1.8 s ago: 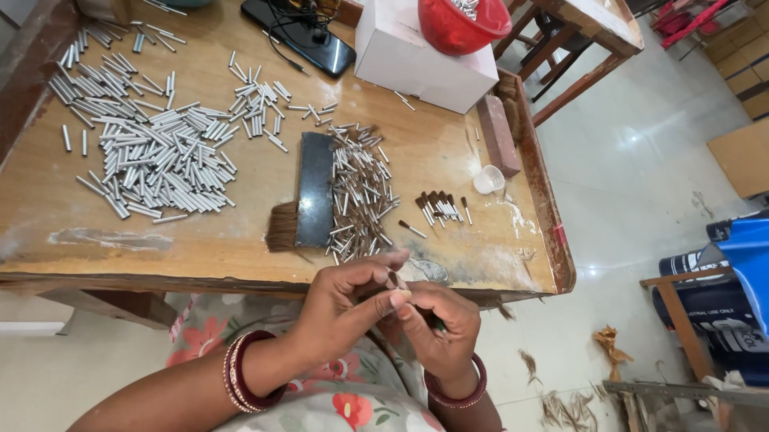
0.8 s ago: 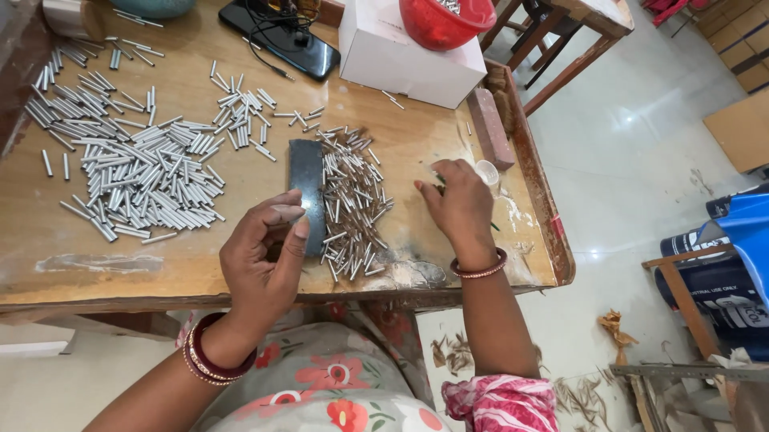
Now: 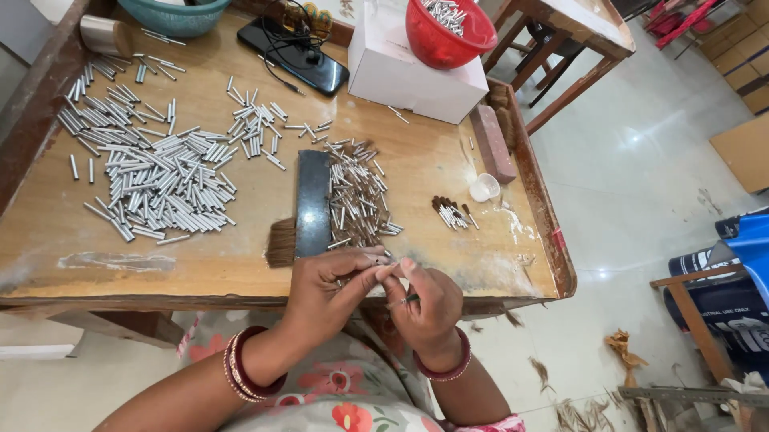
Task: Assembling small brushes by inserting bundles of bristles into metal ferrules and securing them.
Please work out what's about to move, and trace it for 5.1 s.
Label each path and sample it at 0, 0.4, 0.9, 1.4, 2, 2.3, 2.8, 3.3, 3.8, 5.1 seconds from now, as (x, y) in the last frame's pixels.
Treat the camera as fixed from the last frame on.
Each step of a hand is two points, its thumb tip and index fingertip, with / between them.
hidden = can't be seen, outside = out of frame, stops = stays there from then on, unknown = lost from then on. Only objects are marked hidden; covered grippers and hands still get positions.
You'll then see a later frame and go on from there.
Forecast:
green-handled metal pin tool: (411, 298) (396, 275) (399, 282) (429, 319) (449, 270) (410, 224) (404, 225) (415, 227) (420, 228) (438, 331)
metal ferrule with brown bristles: (387, 266) (369, 256) (356, 253) (385, 293) (421, 237) hidden hidden hidden hidden hidden
metal ferrule with brown bristles: hidden hidden hidden hidden hidden hidden hidden (400, 228) (371, 253) (386, 293)
left hand: (380, 272)/(381, 260) (358, 253)/(364, 255) (365, 265)/(365, 270) (370, 279)/(377, 283) (358, 251)/(348, 230) (325, 233)/(318, 223) (328, 236)/(321, 225) (347, 250)/(347, 230) (364, 267)/(363, 252) (375, 285)/(378, 288)
right hand: (384, 272)/(410, 263) (399, 279)/(405, 273) (389, 285)/(402, 278) (396, 306)/(402, 300) (430, 255)/(435, 247) (400, 225)/(405, 220) (399, 230)/(404, 221) (406, 232)/(413, 227) (412, 245)/(408, 225) (396, 304)/(401, 297)

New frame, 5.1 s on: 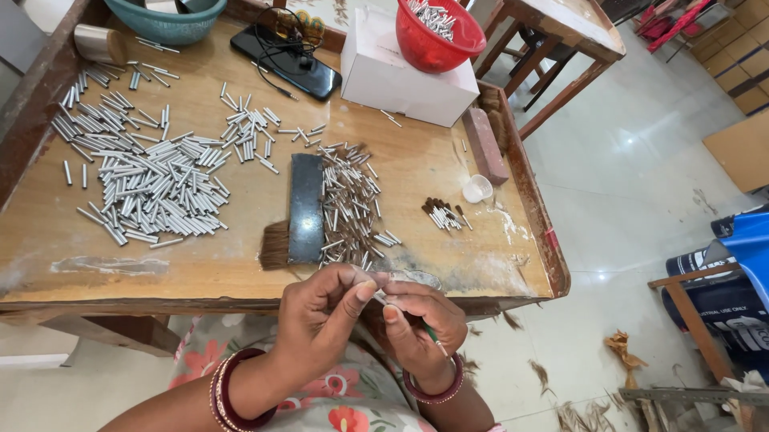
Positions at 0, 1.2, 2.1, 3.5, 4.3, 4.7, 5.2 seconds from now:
green-handled metal pin tool: (430, 332) (400, 232) (386, 283) (432, 286) (427, 255) (399, 278) (386, 281)
metal ferrule with brown bristles: hidden hidden (353, 260) (402, 251) (421, 221) stops
metal ferrule with brown bristles: hidden hidden hidden hidden (390, 248) (352, 249) (350, 257)
left hand: (367, 287)/(370, 291) (316, 244)/(307, 232) (345, 259)/(349, 258) (362, 275)/(354, 242) (360, 267)/(359, 252) (349, 258)/(354, 253) (348, 256)/(351, 259)
right hand: (388, 307)/(393, 300) (396, 238)/(401, 233) (393, 288)/(397, 278) (413, 267)/(416, 261) (403, 250)/(409, 246) (398, 280)/(396, 258) (392, 286)/(399, 274)

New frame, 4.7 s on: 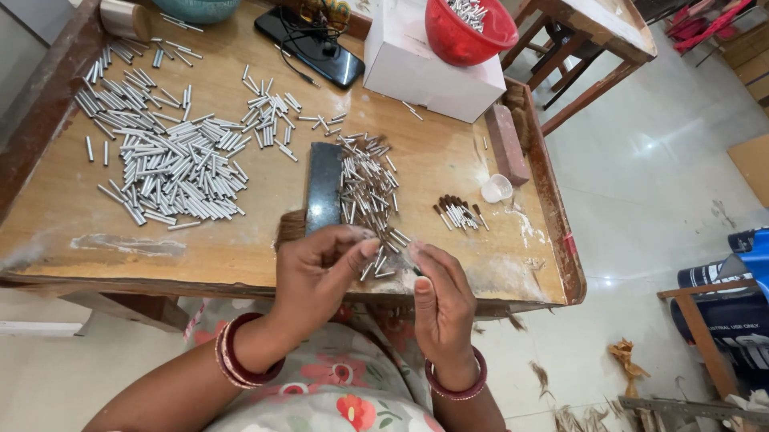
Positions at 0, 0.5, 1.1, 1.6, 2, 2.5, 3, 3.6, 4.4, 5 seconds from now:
green-handled metal pin tool: (417, 271) (404, 274) (442, 318) (435, 336) (450, 263) (435, 254) (427, 295) (403, 276) (447, 328) (435, 318)
metal ferrule with brown bristles: (375, 240) (372, 248) (402, 287) (395, 282) (427, 236) (437, 214) stops
metal ferrule with brown bristles: hidden hidden hidden hidden hidden (407, 244) (398, 284) (371, 248) (401, 292) (398, 277)
left hand: (368, 248)/(373, 244) (367, 246)/(369, 249) (394, 289)/(393, 283) (401, 295)/(398, 299) (364, 241)/(344, 203) (367, 256)/(372, 241) (377, 288)/(383, 278) (371, 247)/(371, 251) (389, 282)/(396, 282) (398, 290)/(395, 282)
right hand: (416, 273)/(415, 252) (409, 279)/(417, 267) (408, 303)/(413, 292) (407, 304)/(414, 298) (430, 250)/(432, 247) (413, 245)/(419, 243) (396, 288)/(404, 280) (409, 282)/(415, 272) (407, 310)/(411, 296) (406, 300)/(408, 288)

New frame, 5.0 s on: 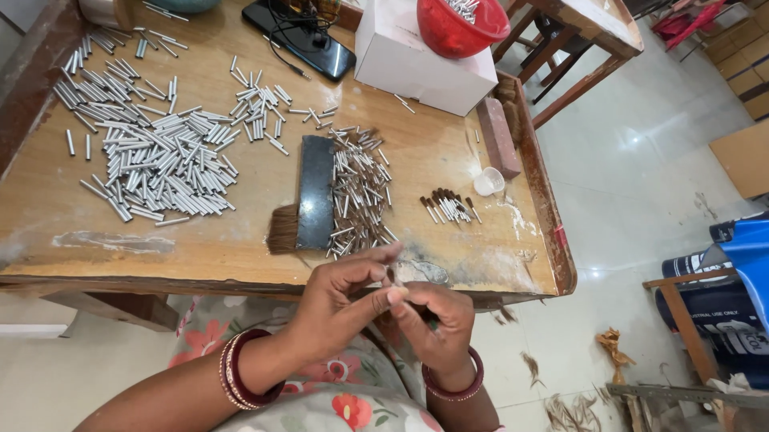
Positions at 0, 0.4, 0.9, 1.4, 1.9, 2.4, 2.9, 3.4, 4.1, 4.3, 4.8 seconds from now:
green-handled metal pin tool: (428, 317) (405, 236) (424, 287) (395, 274) (430, 309) (428, 332) (422, 248) (429, 252) (399, 269) (411, 284) (430, 295)
metal ferrule with brown bristles: (392, 280) (429, 212) stops
metal ferrule with brown bristles: hidden hidden (395, 275) (366, 247) (391, 277) (393, 277) (426, 201) stops
metal ferrule with brown bristles: hidden hidden hidden hidden hidden hidden hidden (397, 246) (368, 243) (363, 238) (374, 249)
left hand: (391, 290)/(388, 282) (338, 234)/(332, 217) (379, 277)/(386, 263) (361, 248)/(364, 253) (394, 289)/(385, 279) (396, 292)/(388, 302) (344, 235)/(326, 205) (381, 254)/(382, 238) (364, 238)/(366, 241) (362, 241)/(366, 240) (379, 266)/(379, 257)
right hand: (399, 300)/(401, 287) (395, 238)/(398, 232) (394, 282)/(406, 263) (398, 275)/(404, 266) (404, 296)/(407, 288) (402, 301)/(408, 293) (410, 241)/(415, 233) (407, 247)/(414, 241) (403, 274)/(410, 261) (400, 275)/(415, 260) (400, 279)/(414, 271)

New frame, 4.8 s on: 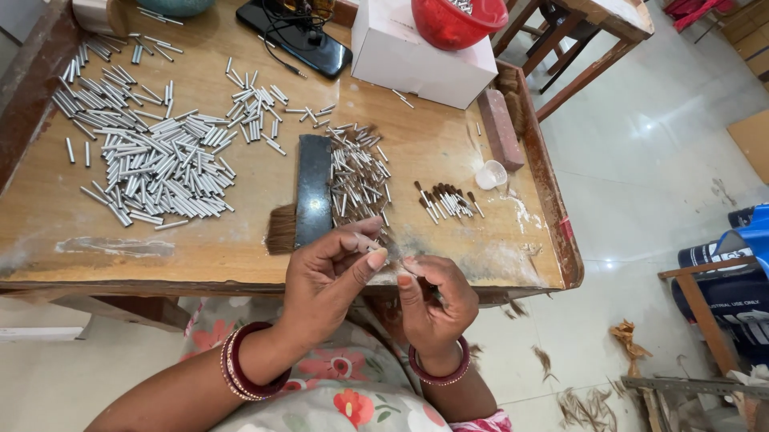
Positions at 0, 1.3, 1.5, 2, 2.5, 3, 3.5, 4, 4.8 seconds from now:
green-handled metal pin tool: (428, 288) (413, 284) (422, 291) (423, 295) (427, 314) (433, 306) (439, 317) (433, 317) (393, 274)
metal ferrule with brown bristles: (371, 244) (361, 243) (342, 231) (379, 262) (382, 268) (383, 271) (386, 278) (382, 275) (358, 251)
left hand: (376, 261)/(376, 251) (367, 255)/(369, 249) (349, 243)/(353, 236) (369, 261)/(377, 263) (378, 268)/(386, 269) (374, 277)/(382, 274) (376, 278)/(385, 272) (379, 282)/(381, 285) (355, 253)/(359, 249)
right hand: (397, 273)/(412, 264) (392, 264)/(400, 267) (402, 279)/(408, 281) (386, 274)/(398, 259) (389, 277)/(398, 275) (388, 281)/(402, 278) (391, 283)/(406, 284) (388, 284)/(400, 285) (401, 279)/(407, 270)

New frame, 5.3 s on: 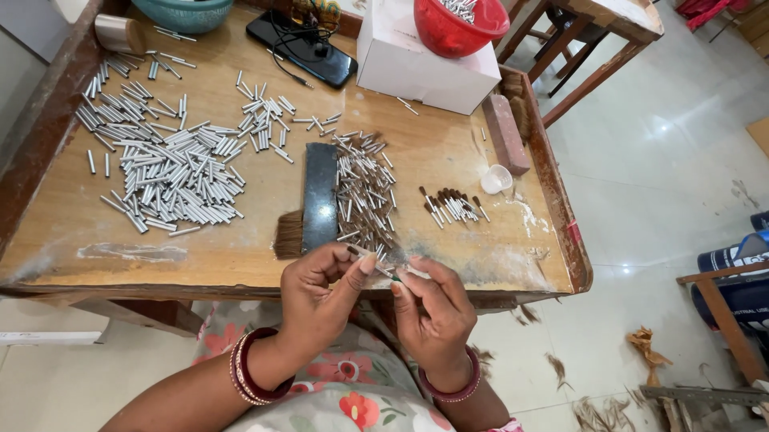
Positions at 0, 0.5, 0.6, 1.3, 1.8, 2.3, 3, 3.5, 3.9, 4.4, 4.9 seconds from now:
green-handled metal pin tool: (396, 278) (435, 313) (436, 315) (442, 297) (409, 202) (430, 202) (407, 267) (408, 271) (441, 299) (433, 324) (424, 225)
metal ferrule with brown bristles: (367, 257) (390, 284) (389, 285) (404, 265) hidden hidden hidden hidden hidden hidden hidden
metal ferrule with brown bristles: hidden hidden hidden hidden hidden hidden (378, 243) (376, 246) (398, 272) (392, 263) hidden
left hand: (367, 261)/(363, 272) (377, 275)/(382, 278) (376, 274)/(380, 279) (396, 276)/(397, 251) (381, 266)/(388, 209) (385, 222)/(385, 201) (372, 243)/(372, 242) (378, 253)/(376, 256) (383, 265)/(388, 264) (393, 276)/(393, 284) (346, 233)/(337, 211)
right hand: (399, 279)/(407, 269) (402, 299)/(406, 288) (402, 300)/(407, 291) (416, 276)/(416, 271) (397, 203)/(405, 201) (414, 210)/(421, 202) (410, 272)/(417, 264) (409, 270)/(416, 262) (409, 286)/(413, 278) (405, 300)/(414, 298) (409, 231)/(414, 223)

